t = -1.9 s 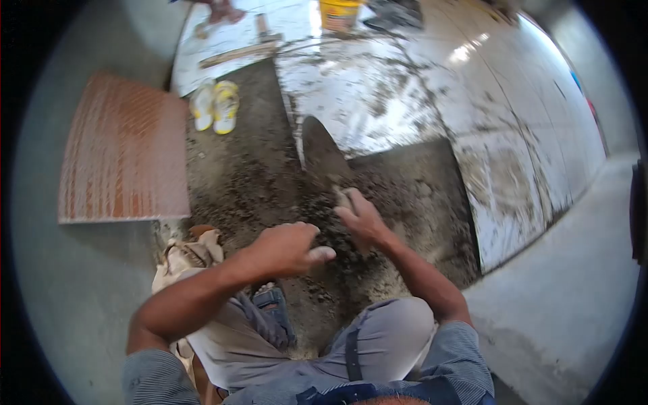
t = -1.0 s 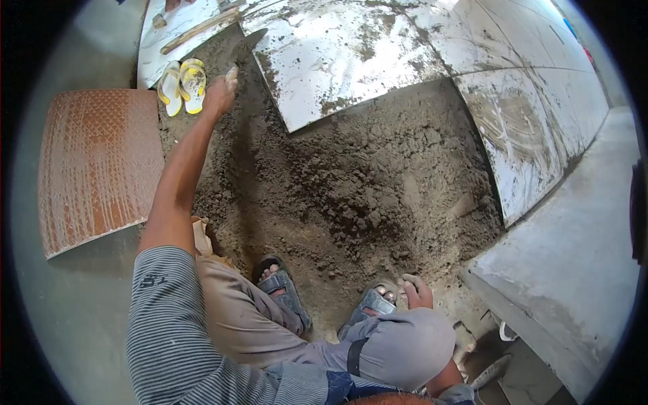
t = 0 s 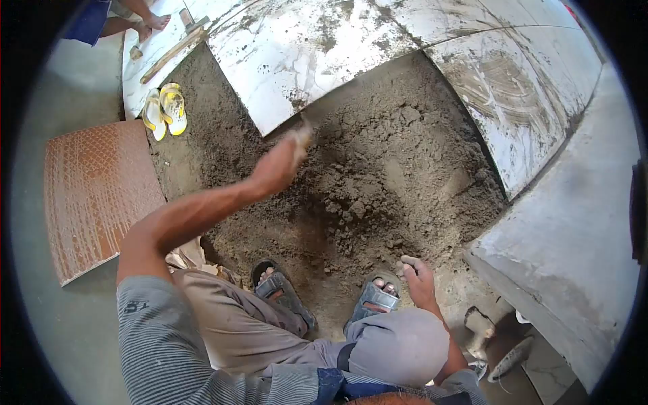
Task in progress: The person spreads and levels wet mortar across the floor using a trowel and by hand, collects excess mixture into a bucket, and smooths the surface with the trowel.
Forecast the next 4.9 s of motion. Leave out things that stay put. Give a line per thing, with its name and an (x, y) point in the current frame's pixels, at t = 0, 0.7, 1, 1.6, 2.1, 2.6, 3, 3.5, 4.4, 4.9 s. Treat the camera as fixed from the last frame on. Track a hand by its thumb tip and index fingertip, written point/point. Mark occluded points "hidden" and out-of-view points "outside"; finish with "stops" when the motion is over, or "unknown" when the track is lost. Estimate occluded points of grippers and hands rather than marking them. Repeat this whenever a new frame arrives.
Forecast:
steel trowel with wooden handle: (304, 119) (354, 112) (258, 71) (366, 175) (404, 163) (429, 134) (467, 178) (477, 197) (413, 183) (448, 252)
left hand: (300, 135)/(299, 120) (329, 123)/(331, 109) (249, 90)/(253, 99) (348, 214)/(350, 201) (301, 187)/(297, 168) (305, 197)/(300, 175) (304, 197)/(300, 176) (309, 197)/(305, 176) (320, 198)/(316, 176) (305, 197)/(301, 176)
right hand: (405, 264)/(402, 256) (404, 261)/(401, 253) (410, 260)/(406, 252) (357, 200)/(353, 195) (422, 184)/(426, 174) (434, 161)/(441, 153) (454, 199)/(460, 195) (466, 215)/(469, 214) (416, 196)/(411, 208) (448, 257)/(438, 260)

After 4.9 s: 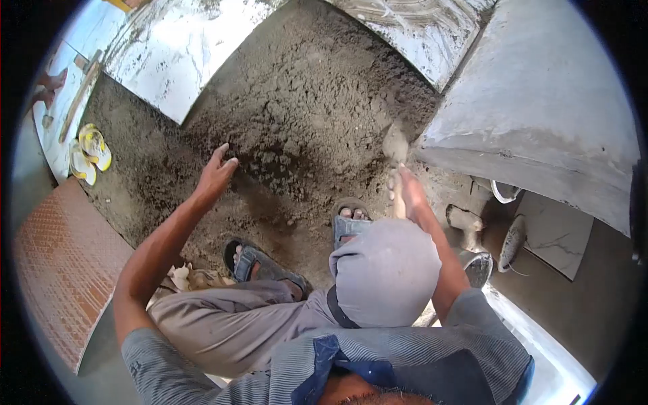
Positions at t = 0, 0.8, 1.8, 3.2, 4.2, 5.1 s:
steel trowel with wooden handle: (397, 154) (306, 138) (350, 130) (328, 111) (326, 54) (245, 119)
left hand: (236, 157)/(226, 142) (243, 162)/(228, 152) (245, 174)/(237, 154) (246, 175)/(237, 152) (238, 178)/(231, 153) (225, 185)/(217, 165)
right hand: (399, 158)/(392, 166) (322, 140)/(334, 152) (367, 136)/(368, 152) (339, 122)/(332, 137) (338, 61)/(347, 64) (265, 117)/(276, 128)

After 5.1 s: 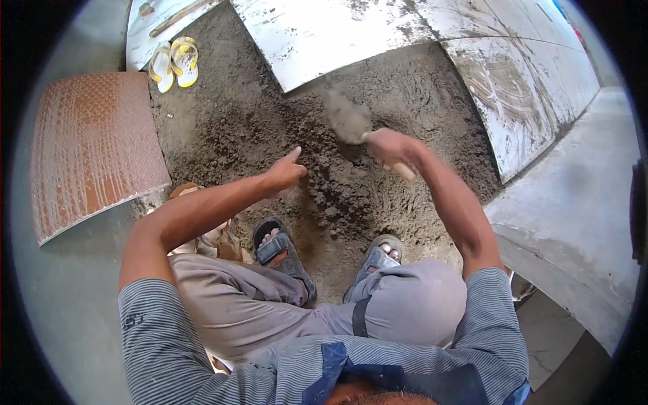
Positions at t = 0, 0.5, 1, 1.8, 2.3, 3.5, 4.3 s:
steel trowel with wooden handle: (353, 125) (359, 175) (374, 222) (469, 100) (448, 147) (474, 172) (456, 200)
left hand: (302, 169)/(300, 147) (299, 158)/(294, 139) (306, 161)/(302, 140) (370, 257)/(399, 189) (332, 269)/(368, 215) (318, 276)/(355, 218) (326, 276)/(364, 219)
right hand: (371, 133)/(376, 147) (378, 174)/(382, 183) (393, 229)/(398, 234) (471, 121)/(477, 122) (438, 173)/(441, 176) (464, 188)/(464, 194) (454, 215)/(442, 220)

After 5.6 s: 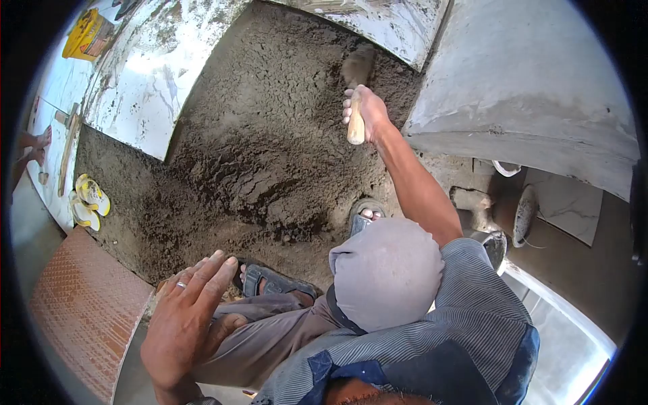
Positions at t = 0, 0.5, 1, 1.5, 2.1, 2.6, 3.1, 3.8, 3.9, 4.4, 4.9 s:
steel trowel with wooden handle: (356, 79) (381, 97) (273, 82) (292, 58) (368, 94) (333, 169) (335, 203) (392, 167) (384, 175) (332, 177) (279, 241)
left hand: (242, 325)/(227, 260) (238, 320)/(225, 258) (234, 321)/(220, 260) (232, 322)/(218, 263) (231, 330)/(220, 272) (239, 336)/(221, 274) (239, 326)/(230, 265) unknown
right hand: (357, 88)/(347, 93) (377, 109)/(371, 113) (297, 90)/(303, 87) (314, 57)/(321, 61) (370, 113)/(371, 119) (356, 177)/(359, 183) (357, 201)/(365, 203) (401, 197)/(406, 186) (399, 194)/(403, 189) (354, 202)/(361, 191) (295, 255)/(304, 245)

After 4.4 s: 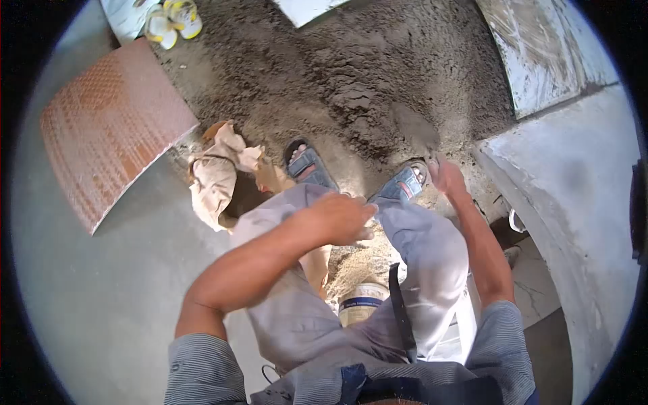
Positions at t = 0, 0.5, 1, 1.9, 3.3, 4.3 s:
steel trowel with wooden handle: (422, 137) (354, 149) (384, 177) (177, 28) (205, 0) outside
left hand: (368, 236)/(370, 208) (366, 259)/(365, 242) (369, 243)/(375, 242) (187, 39)/(187, 50) (209, 17)/(204, 14) outside
right hand: (426, 163)/(432, 159) (362, 166)/(370, 164) (384, 227)/(392, 207) (470, 265)/(465, 266) (367, 186)/(361, 188) (372, 190)/(367, 191)

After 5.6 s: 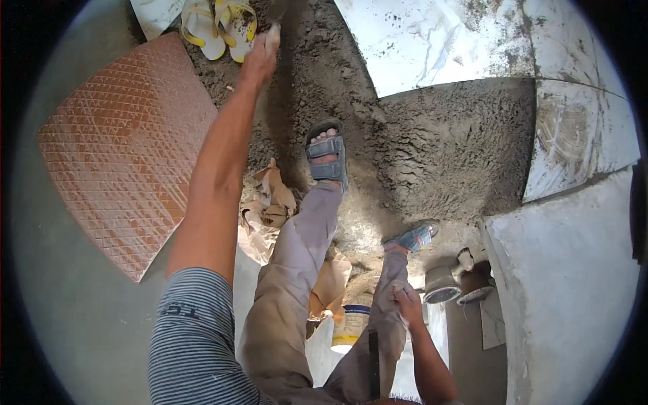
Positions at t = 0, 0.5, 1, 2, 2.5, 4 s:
steel trowel with wooden handle: (276, 17) (324, 107) (301, 75) (363, 154) (346, 152) (389, 198)
left hand: (276, 39)/(268, 36) (321, 140)/(310, 127) (304, 97)/(290, 89) (361, 191)/(346, 174) (363, 176)/(364, 176) (391, 293)/(387, 282)
right hand: (397, 287)/(393, 284) (443, 280)/(441, 274) (439, 294)/(438, 288) (422, 299)/(420, 293) (428, 284)/(425, 279) (396, 214)/(398, 210)

